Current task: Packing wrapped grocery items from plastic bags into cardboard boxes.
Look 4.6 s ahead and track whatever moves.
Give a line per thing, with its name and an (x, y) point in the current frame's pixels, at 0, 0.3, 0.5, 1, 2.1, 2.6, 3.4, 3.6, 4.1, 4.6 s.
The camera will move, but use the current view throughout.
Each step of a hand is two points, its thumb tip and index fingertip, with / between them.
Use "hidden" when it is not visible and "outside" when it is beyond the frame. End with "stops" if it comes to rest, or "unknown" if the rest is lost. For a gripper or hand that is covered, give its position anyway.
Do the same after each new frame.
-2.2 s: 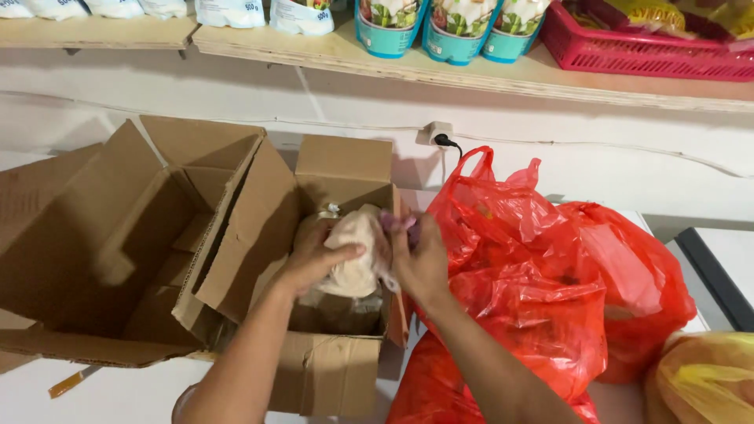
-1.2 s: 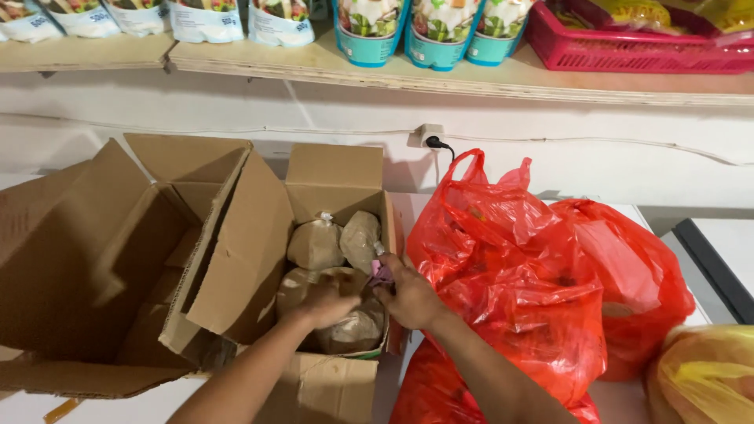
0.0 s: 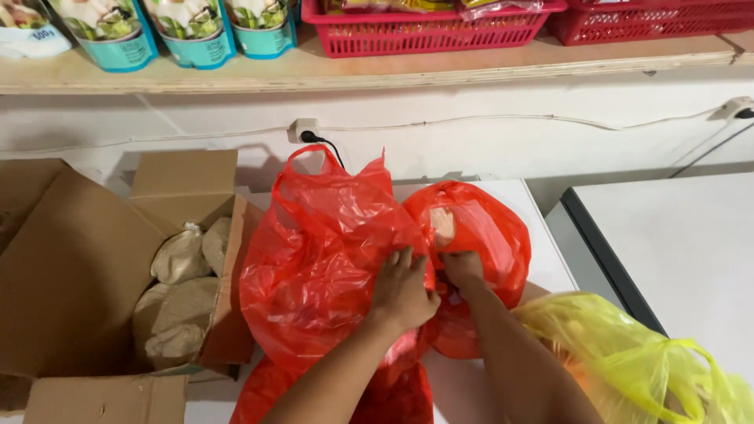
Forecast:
purple cloth: hidden hidden hidden hidden (279, 278) hidden hidden hidden (201, 252) (161, 273)
round beige wrapped packet: (442, 225) (437, 229) (437, 229) (441, 223) (308, 294) (253, 276) (225, 286) (211, 291) (163, 250) (109, 242)
smaller red plastic bag: (474, 259) (470, 261) (473, 260) (472, 253) (459, 273) stops
left hand: (432, 295)/(421, 258) (433, 296)/(421, 260) (436, 297)/(427, 263) (440, 297)/(429, 265) (285, 237)/(322, 228) (256, 252)/(281, 227) (217, 232)/(224, 203) (198, 236)/(236, 230) (176, 243)/(213, 228) (113, 244)/(153, 227)
right hand: (440, 253)/(444, 265) (433, 235)/(434, 249) (437, 226)/(432, 232) (444, 215)/(438, 216) (289, 264)/(289, 241) (226, 278)/(220, 252) (282, 251)/(273, 243) (295, 243)/(276, 240) (214, 272)/(210, 252) (183, 283)/(172, 276)

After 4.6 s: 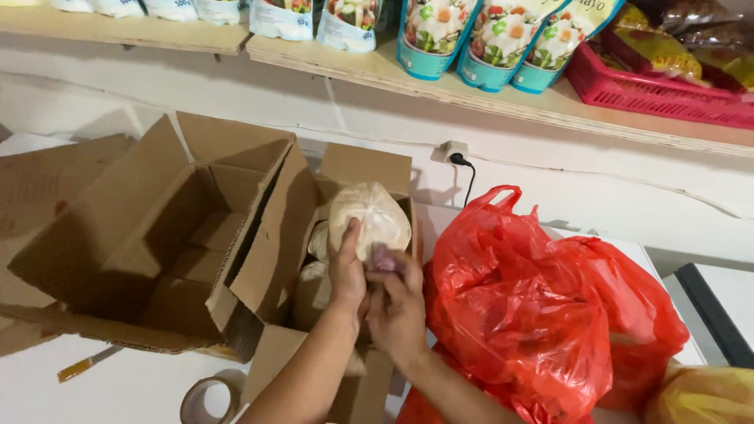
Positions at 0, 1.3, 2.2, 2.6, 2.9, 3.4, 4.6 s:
purple cloth: (384, 258) (372, 296) (426, 265) (541, 306) (612, 330) hidden hidden
round beige wrapped packet: (369, 221) (329, 315) (328, 302) stops
smaller red plastic bag: (630, 316) (630, 316) (630, 316) (630, 316) (605, 306) (596, 303) (653, 316)
left hand: (347, 223)/(359, 215) (355, 289)/(350, 279) (417, 248)/(441, 252) (528, 282)/(537, 280) (620, 329)/(611, 310) (580, 361)/(574, 354) (544, 242)/(576, 237)
right hand: (399, 271)/(397, 263) (353, 307)/(364, 306) (434, 271)/(435, 243) (596, 283)/(594, 274) (580, 310)/(579, 301) (572, 341)/(574, 330) (581, 312)/(642, 252)

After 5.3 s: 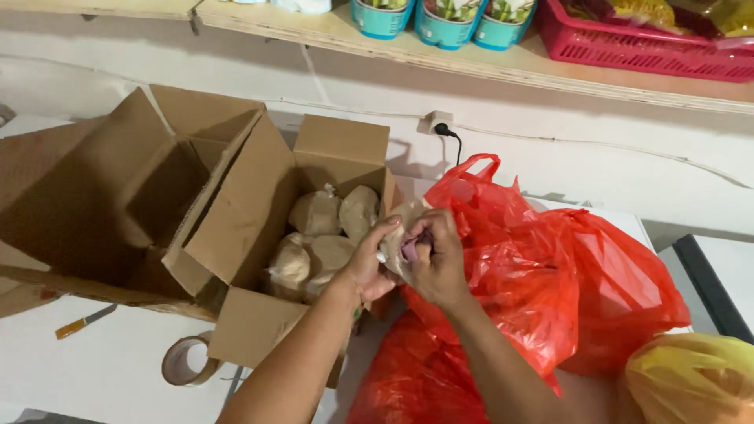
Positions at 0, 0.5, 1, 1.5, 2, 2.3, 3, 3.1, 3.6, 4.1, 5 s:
purple cloth: (411, 249) (359, 251) (351, 259) (385, 245) (379, 250) (366, 245) (364, 244) (365, 245) (377, 236) (608, 249) hidden
oval beige wrapped packet: (402, 239) (345, 192) (340, 228) (364, 236) (357, 232) (335, 217) (334, 189) (339, 194) (330, 198) stops
smaller red plastic bag: (621, 285) (621, 285) (621, 285) (621, 285) (621, 285) (621, 285) (621, 285) (621, 285) (621, 285) (621, 285) (604, 275)
left hand: (385, 215)/(416, 222) (362, 226)/(342, 162) (341, 245)/(350, 207) (379, 264)/(371, 213) (362, 263)/(357, 209) (343, 249)/(333, 194) (340, 205)/(345, 182) (340, 213)/(342, 181) (352, 210)/(346, 187) (586, 281)/(585, 273) (583, 344)/(584, 340)
right hand: (430, 237)/(427, 223) (379, 234)/(371, 233) (359, 255)/(354, 251) (403, 232)/(389, 229) (394, 233)/(381, 230) (376, 237)/(370, 234) (360, 242)/(363, 242) (359, 242)/(361, 242) (373, 239)/(373, 230) (605, 220)/(598, 230) (606, 236)/(596, 257)

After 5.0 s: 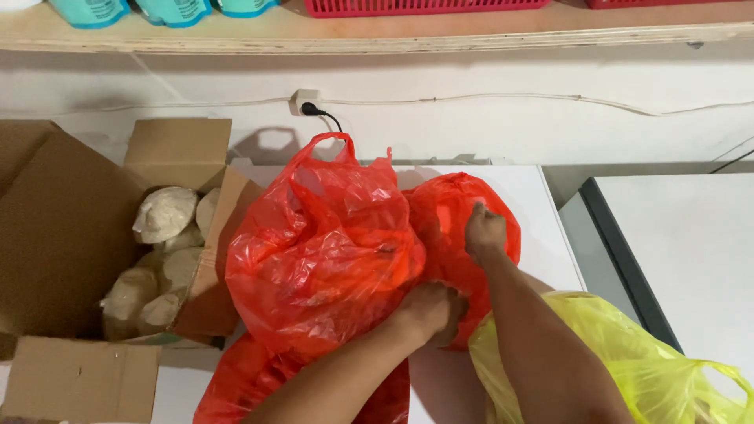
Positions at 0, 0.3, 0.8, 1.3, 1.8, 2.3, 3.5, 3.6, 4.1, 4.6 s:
purple cloth: hidden hidden hidden hidden (478, 231) (414, 199) hidden hidden hidden hidden
orange wrapped packet: hidden hidden hidden hidden (466, 219) (368, 218) (181, 241) (184, 251) (201, 257) (206, 251)
smaller red plastic bag: (459, 247) (459, 245) (460, 249) (464, 248) (451, 266) (431, 270) stops
left hand: (445, 323)/(451, 317) (441, 314)/(448, 307) (438, 330)/(441, 320) (439, 322)/(443, 315) (449, 284)/(451, 278) (325, 185)/(395, 178) (167, 212)/(201, 209) (175, 215)/(185, 213) (209, 292)/(220, 285) (210, 276)/(211, 252)
right hand: (480, 200)/(472, 225) (474, 204)/(466, 229) (432, 236)/(431, 253) (429, 227)/(428, 242) (457, 209)/(468, 219) (400, 174)/(397, 167) (207, 208)/(215, 218) (207, 217)/(221, 232) (227, 270)/(236, 257) (223, 265)/(218, 250)

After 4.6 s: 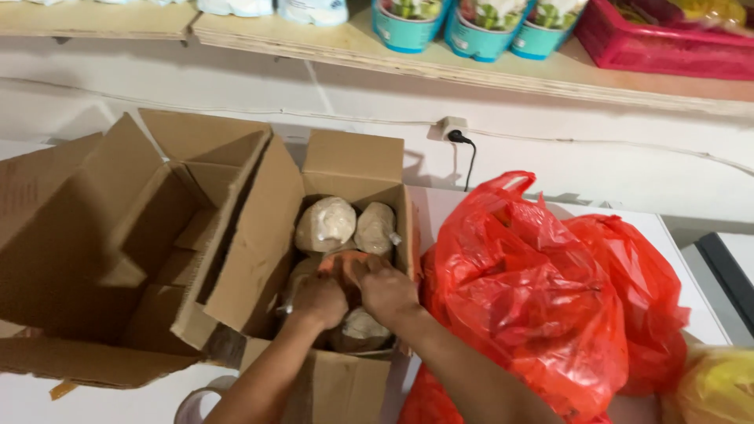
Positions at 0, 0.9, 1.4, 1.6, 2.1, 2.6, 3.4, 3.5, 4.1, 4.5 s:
purple cloth: hidden hidden hidden hidden hidden (685, 264) hidden hidden hidden (405, 265)
orange wrapped packet: (346, 266) (356, 281) stops
large squarish beige wrapped packet: hidden hidden hidden hidden (550, 305) (634, 225) (623, 249) (594, 251) (456, 253) (355, 235)
smaller red plastic bag: (639, 297) (592, 273) (588, 276) (596, 279) (612, 281) (660, 311) stops
left hand: (342, 292)/(335, 267) (594, 336)/(590, 335) (569, 347)/(563, 339) (576, 351)/(570, 344) (589, 345)/(578, 337) (620, 232)/(597, 238) (605, 233)/(599, 225) (578, 226)/(582, 222) (448, 230)/(434, 221) (353, 207)/(339, 195)
right hand: (367, 282)/(357, 266) (577, 292)/(574, 290) (569, 313)/(566, 311) (562, 316)/(558, 314) (575, 319)/(573, 317) (669, 234)/(656, 216) (716, 221)/(654, 207) (670, 222)/(601, 215) (516, 217)/(477, 218) (410, 224)/(389, 228)

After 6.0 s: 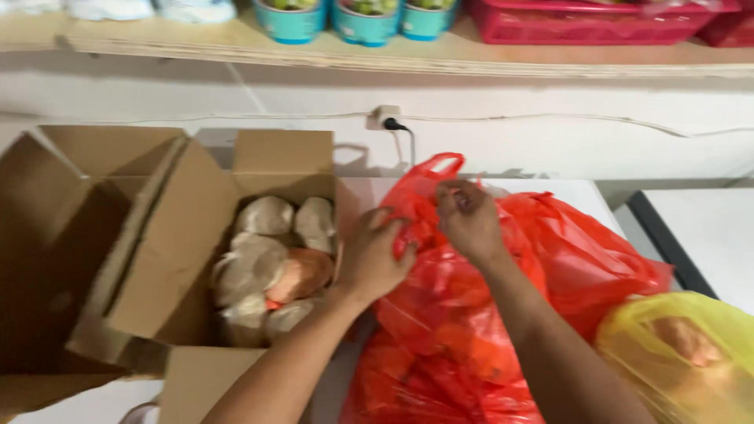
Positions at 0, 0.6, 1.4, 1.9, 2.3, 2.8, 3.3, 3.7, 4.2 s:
purple cloth: (459, 203) hidden hidden hidden hidden (562, 242) (589, 225) (565, 238) hidden
small oblong beige wrapped packet: hidden hidden hidden hidden hidden (549, 208) (571, 186) (507, 218) (433, 256)
smaller red plastic bag: (583, 259) (539, 254) (551, 249) (553, 249) (543, 249) (604, 257) (588, 264) (594, 266) (594, 266)
left hand: (404, 244)/(391, 216) (538, 324)/(533, 313) (533, 315)/(523, 310) (600, 319)/(604, 311) (549, 334)/(544, 322) (551, 292)/(554, 281) (533, 297)/(522, 275) (455, 199)/(516, 199) (387, 234)/(431, 220)
right hand: (438, 193)/(435, 204) (531, 269)/(534, 268) (529, 262)/(531, 257) (520, 241)/(524, 240) (506, 238)/(508, 241) (555, 212)/(564, 215) (584, 184)/(568, 211) (546, 228)/(534, 187) (445, 225)/(441, 210)

